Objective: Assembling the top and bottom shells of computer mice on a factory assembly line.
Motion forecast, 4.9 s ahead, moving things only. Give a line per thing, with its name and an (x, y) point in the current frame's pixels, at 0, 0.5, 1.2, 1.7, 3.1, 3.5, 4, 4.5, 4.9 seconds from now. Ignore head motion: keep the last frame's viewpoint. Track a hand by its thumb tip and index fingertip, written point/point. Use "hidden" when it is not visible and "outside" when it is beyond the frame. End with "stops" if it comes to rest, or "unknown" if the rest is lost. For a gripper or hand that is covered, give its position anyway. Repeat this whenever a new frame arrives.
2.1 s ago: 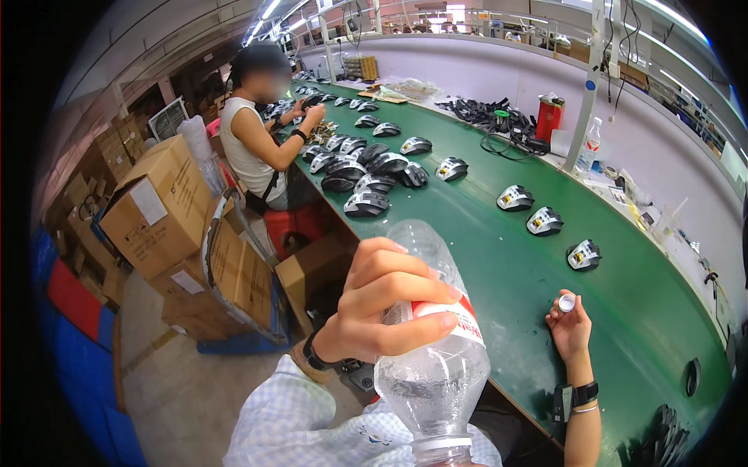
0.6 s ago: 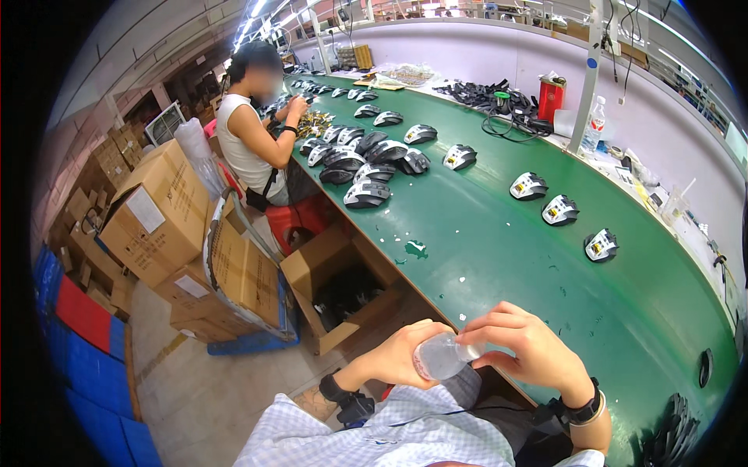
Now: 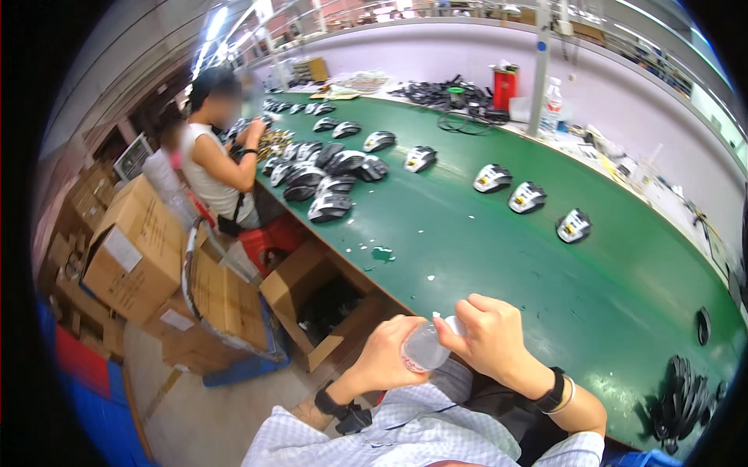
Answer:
clear water bottle with red label: (423, 348) (402, 347) (581, 231) (628, 167) (605, 135) stops
white bottle cap: (451, 327) (519, 267) (602, 169) (643, 131) (614, 108) stops
black and white mouse body: (574, 226) (574, 226) (574, 226) (574, 226) (574, 226) (575, 223) (511, 187) (515, 177) (515, 177)
black and white mouse body: (527, 197) (527, 197) (527, 197) (527, 197) (527, 197) (527, 197) (496, 180) (488, 169) (488, 169)
black and white mouse body: (492, 179) (492, 179) (492, 179) (492, 179) (492, 179) (492, 179) (475, 166) (472, 153) (472, 153)
left hand: (428, 373)/(430, 332) (408, 368)/(412, 327) (579, 257)/(582, 203) (535, 259)/(535, 247) (512, 258)/(511, 251) (529, 252)/(528, 245) (533, 249)/(530, 244) (516, 230)/(515, 225) (531, 245)/(530, 241)
right hand: (436, 327)/(465, 326) (418, 333)/(439, 321) (582, 172)/(602, 172) (631, 130)/(645, 138) (600, 163)/(615, 152) (553, 241)/(575, 214) (495, 197)/(514, 178) (527, 193)/(539, 170) (679, 368)/(690, 349)

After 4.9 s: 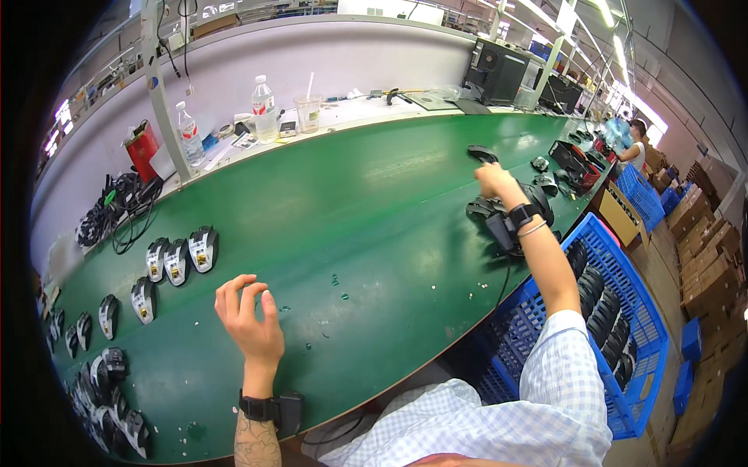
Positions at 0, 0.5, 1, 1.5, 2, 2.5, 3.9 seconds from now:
black and white mouse body: (203, 249) (203, 249) (203, 249) (203, 249) (203, 249) (203, 249) (242, 259)
black mouse top shell: hidden hidden (502, 198) (362, 215) (284, 283) (283, 294) (330, 229)
left hand: (266, 294)/(262, 290) (264, 295)/(261, 293) (266, 293)/(262, 293) (278, 293)/(274, 288) (267, 291)/(280, 298) (263, 298)/(280, 305) (266, 259)/(241, 254)
right hand: (485, 199)/(479, 180) (509, 215)/(498, 193) (504, 207)/(499, 189) (379, 229)/(354, 199) (298, 299)/(278, 263) (296, 308)/(275, 274) (336, 249)/(330, 207)

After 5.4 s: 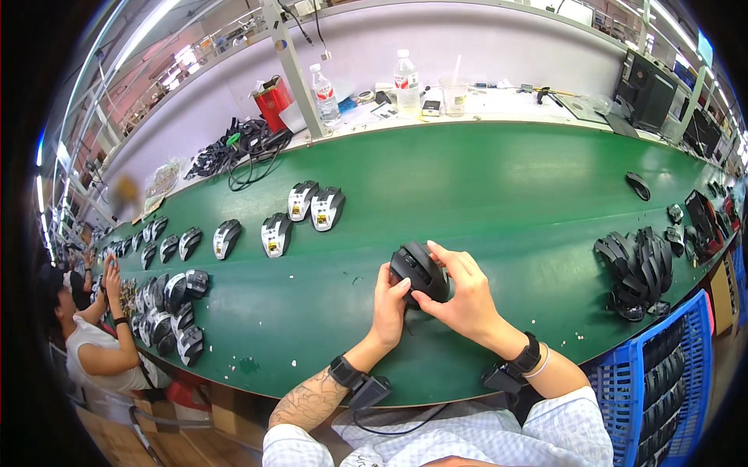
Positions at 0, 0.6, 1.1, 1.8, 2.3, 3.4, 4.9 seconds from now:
black and white mouse body: (418, 278) (408, 286) (404, 277) (392, 276) (391, 279) (389, 277) (389, 287)
black mouse top shell: (421, 267) (413, 275) (409, 265) (400, 265) (398, 268) (397, 265) (398, 275)
left hand: (403, 279)/(409, 260) (428, 283)/(410, 269) (411, 271)/(391, 257) (389, 264)/(385, 255) (387, 266)/(384, 257) (388, 266)/(383, 258) (388, 279)/(391, 261)
right hand: (422, 294)/(433, 246) (426, 300)/(420, 261) (431, 288)/(431, 251) (440, 265)/(442, 286) (434, 270)/(436, 288) (434, 269)/(437, 290) (434, 275)/(441, 300)

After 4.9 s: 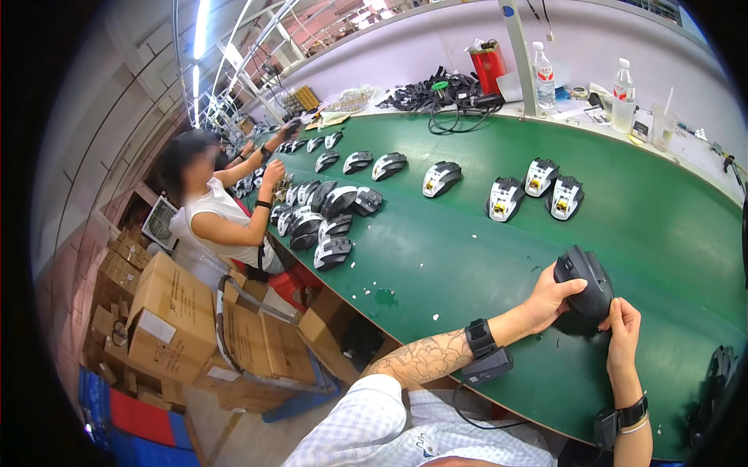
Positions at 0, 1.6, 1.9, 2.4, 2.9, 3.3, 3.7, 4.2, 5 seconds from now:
black and white mouse body: (583, 288) (584, 282) (586, 279) (584, 280) (590, 286) (590, 286) (591, 294) (591, 292) (620, 279)
black mouse top shell: (588, 281) (590, 275) (594, 273) (591, 274) (597, 280) (597, 279) (595, 288) (595, 289) (622, 274)
left hand: (584, 281)/(587, 264) (584, 286)/(584, 258) (574, 280)/(575, 252) (573, 281)/(573, 258) (580, 294)/(578, 259) (580, 282)/(576, 259) (554, 253)/(575, 263) (557, 250)/(575, 268) (576, 273)/(578, 298)
right hand: (615, 297)/(607, 322) (603, 303)/(601, 314) (599, 300)/(593, 307) (593, 299)/(589, 296) (597, 298)/(593, 302) (577, 312)/(609, 269) (579, 319)/(603, 276) (581, 320)/(602, 276) (610, 291)/(607, 280)

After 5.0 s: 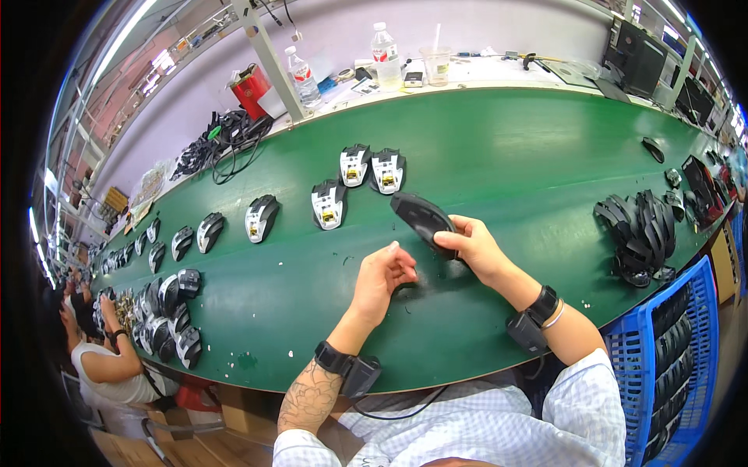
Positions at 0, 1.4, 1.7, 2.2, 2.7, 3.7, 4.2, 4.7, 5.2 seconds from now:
black and white mouse body: (428, 225) (484, 168) (496, 171) stops
black and white mouse body: (354, 165) (354, 165) (354, 165) (354, 165) (354, 165) (354, 165) (354, 165) (354, 165) (378, 156)
black mouse top shell: (428, 219) (484, 164) (497, 168) stops
black mouse top shell: hidden hidden hidden hidden (625, 214) (426, 240) (428, 247) (415, 237) (486, 165)
left hand: (389, 243)/(408, 262) (393, 254)/(408, 274) (402, 257)/(414, 276) (414, 265)/(420, 281) (426, 265)/(428, 275) (411, 243)/(426, 249) (405, 244)/(423, 252) (387, 239)/(407, 242) (408, 172)/(385, 153)
right hand: (435, 237)/(430, 228) (471, 183)/(502, 162) (559, 165)/(567, 159) (615, 211)/(627, 200) (617, 219)/(629, 209) (437, 257)/(416, 217) (447, 269)/(418, 223) (430, 256)/(408, 215) (487, 181)/(485, 157)

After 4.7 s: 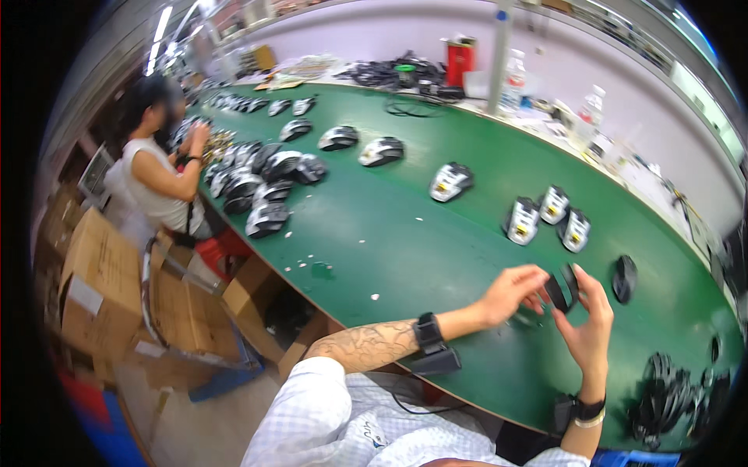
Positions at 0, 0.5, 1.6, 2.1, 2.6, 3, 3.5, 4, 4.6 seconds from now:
black and white mouse body: (554, 204) (557, 202) (535, 253) (537, 268) (545, 278) (538, 282) (521, 265) stops
black mouse top shell: (562, 288) (627, 270) (611, 269) (587, 266) (543, 271) (535, 277) (520, 259) stops
left hand: (541, 275)/(548, 286) (566, 230)/(558, 201) (504, 226)/(529, 238) (521, 263)/(524, 254) (520, 277)/(527, 257) (535, 288)/(524, 264) (517, 261)/(514, 242) stops
right hand: (560, 310)/(575, 271) (619, 282)/(631, 265) (604, 280)/(612, 266) (571, 285)/(600, 252) (531, 297)/(559, 269) (521, 306)/(550, 276) (536, 286)/(532, 288) (538, 287)/(533, 301) (532, 289)/(541, 274)

